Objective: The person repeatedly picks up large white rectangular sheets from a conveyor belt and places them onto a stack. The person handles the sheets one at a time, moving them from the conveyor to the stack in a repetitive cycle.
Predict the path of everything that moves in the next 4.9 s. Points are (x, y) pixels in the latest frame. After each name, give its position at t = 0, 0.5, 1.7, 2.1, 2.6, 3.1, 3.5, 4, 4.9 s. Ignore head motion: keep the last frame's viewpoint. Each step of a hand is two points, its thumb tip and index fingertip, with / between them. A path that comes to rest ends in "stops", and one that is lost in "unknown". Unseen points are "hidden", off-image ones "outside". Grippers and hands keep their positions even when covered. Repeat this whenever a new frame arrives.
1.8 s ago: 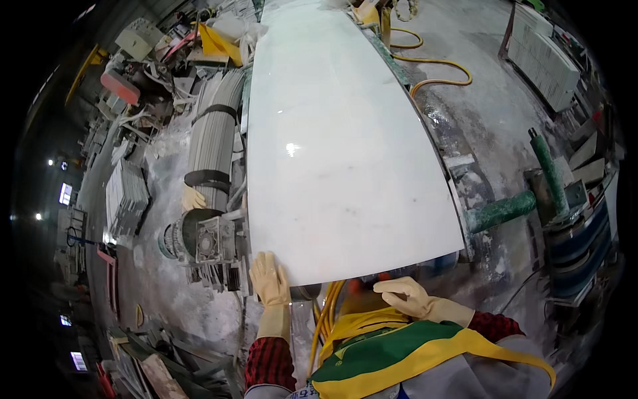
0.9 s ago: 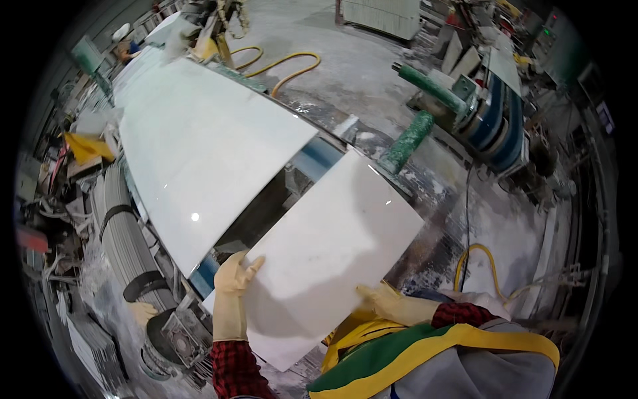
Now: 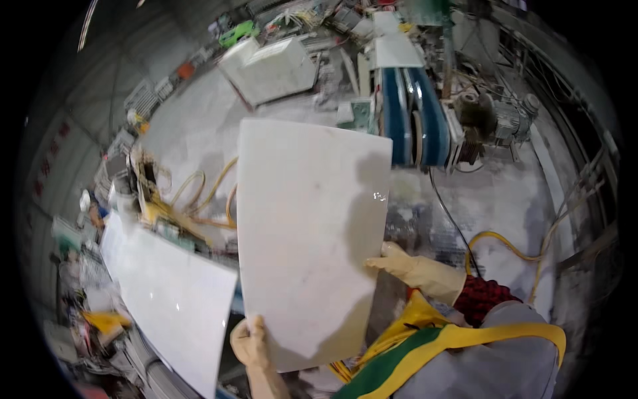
white rectangular sheet: (309, 239) (406, 155) (405, 93) (406, 83) (405, 81) (405, 80) (405, 80) (395, 79) (395, 79)
left hand: (258, 316)/(261, 319) (359, 197)/(366, 205) (382, 153)/(385, 166) (387, 148)/(394, 160) (387, 139)/(394, 152) (386, 133)/(393, 141) (384, 128)/(391, 136) (347, 260)/(356, 267) (386, 395)/(393, 391)
right hand: (359, 261)/(354, 251) (440, 153)/(436, 143) (443, 169)/(444, 167) (443, 157)/(437, 173) (441, 147)/(431, 159) (440, 140)/(431, 151) (437, 130)/(428, 141) (406, 172)/(405, 189) (368, 340)/(380, 341)

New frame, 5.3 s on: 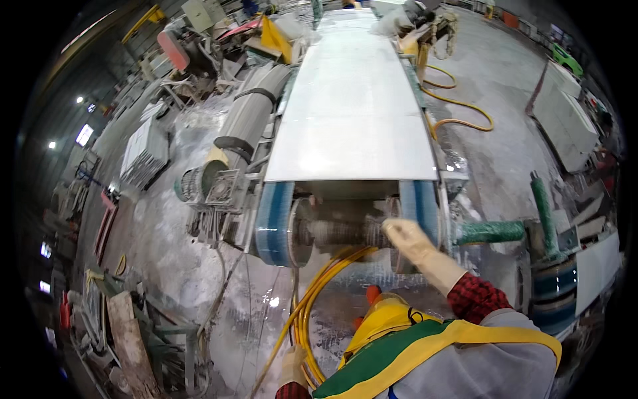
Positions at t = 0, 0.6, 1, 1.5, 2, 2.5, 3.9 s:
left hand: (296, 344)/(302, 348) (266, 260)/(266, 255) (282, 195)/(278, 178) (291, 196)/(286, 181) (290, 196)/(286, 181) unknown
right hand: (387, 229)/(384, 230) (414, 183)/(416, 170) (412, 184)/(415, 171) (416, 190)/(418, 177) (416, 191)/(419, 179) stops

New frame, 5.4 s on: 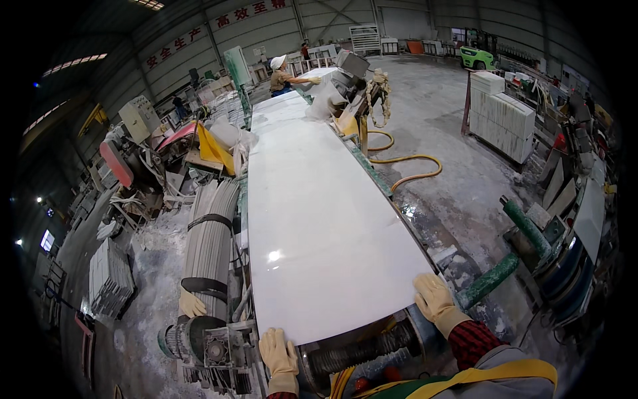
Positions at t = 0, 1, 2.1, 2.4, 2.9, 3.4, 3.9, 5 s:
left hand: (291, 344)/(279, 331) (290, 347)/(280, 335) (291, 351)/(283, 339) (291, 352)/(283, 341) (291, 354)/(283, 343) (292, 356)/(284, 344) (293, 358)/(284, 346) (295, 362)/(284, 350)
right hand: (417, 296)/(417, 282) (420, 298)/(420, 285) (423, 302)/(422, 290) (423, 303)/(422, 290) (425, 304)/(423, 291) (425, 306)/(424, 293) (426, 308)/(425, 294) (427, 313)/(426, 299)

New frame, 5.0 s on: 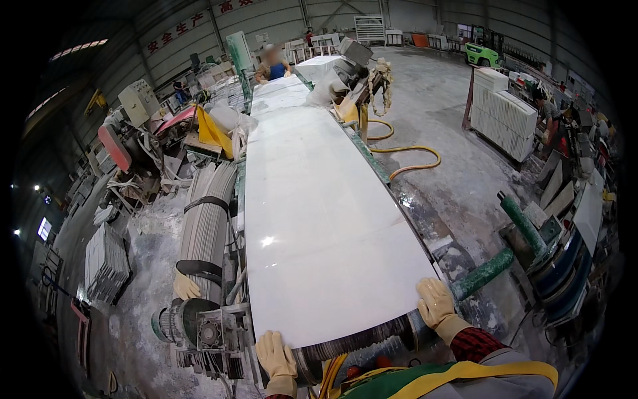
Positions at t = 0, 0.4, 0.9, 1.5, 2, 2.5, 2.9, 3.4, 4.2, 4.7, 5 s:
white rectangular sheet: (336, 280) (336, 280) (336, 280) (336, 280) (336, 280) (351, 284) (351, 297) (346, 318) (393, 358) (530, 306) (576, 287)
left hand: (288, 347)/(276, 335) (288, 349)/(276, 336) (287, 349)/(276, 336) (285, 322)/(272, 307) (285, 327)/(273, 312) (281, 327)/(270, 312) (292, 331)/(282, 315) (306, 361)/(304, 342) (327, 342)/(312, 330) (441, 295)/(428, 305) (513, 278)/(508, 289)
right hand: (421, 301)/(421, 287) (422, 303)/(421, 289) (422, 304)/(423, 291) (407, 285)/(406, 267) (396, 255)/(395, 237) (404, 274)/(407, 257) (375, 356)/(378, 342) (358, 330)/(358, 327) (371, 387)/(363, 385) (498, 334)/(497, 327) (559, 303)/(558, 298)

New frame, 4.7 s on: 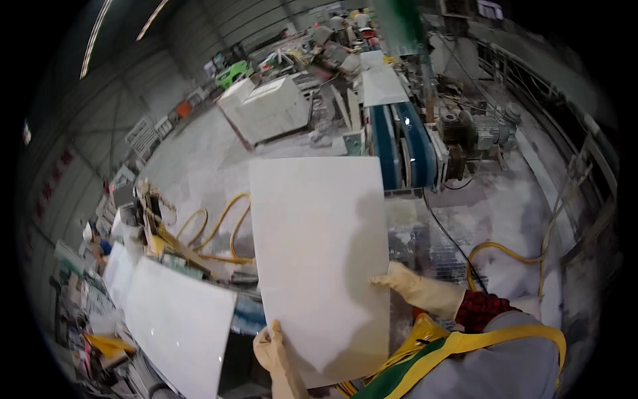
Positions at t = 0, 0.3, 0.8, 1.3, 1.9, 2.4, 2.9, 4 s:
white rectangular sheet: (321, 264) (377, 175) (404, 159) (391, 132) (386, 111) (390, 118) (390, 118) (390, 109)
left hand: (274, 322)/(282, 332) (324, 238)/(336, 245) (364, 204)/(367, 213) (367, 170)/(370, 178) (368, 173)/(375, 181) (376, 185)/(381, 192) (376, 183)/(382, 191) (375, 179)/(381, 189)
right hand: (368, 279)/(363, 274) (399, 187)/(396, 185) (427, 173)/(425, 172) (433, 185)/(431, 189) (427, 175)/(424, 175) (426, 185)/(420, 196) (427, 186)/(422, 196) (422, 172)/(416, 185)

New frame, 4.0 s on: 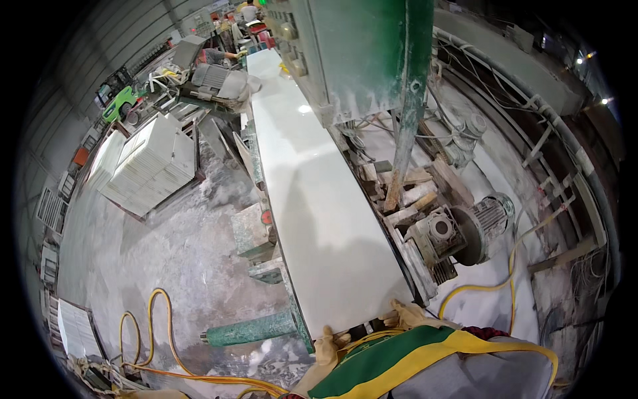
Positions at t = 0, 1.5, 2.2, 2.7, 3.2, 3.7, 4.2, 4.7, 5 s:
white rectangular sheet: (334, 239) (312, 231) (315, 209) stops
left hand: (325, 327)/(334, 326) outside outside outside unknown
right hand: (391, 299)/(384, 317) (357, 273)/(341, 265) (344, 379)/(331, 376) outside outside outside outside outside outside

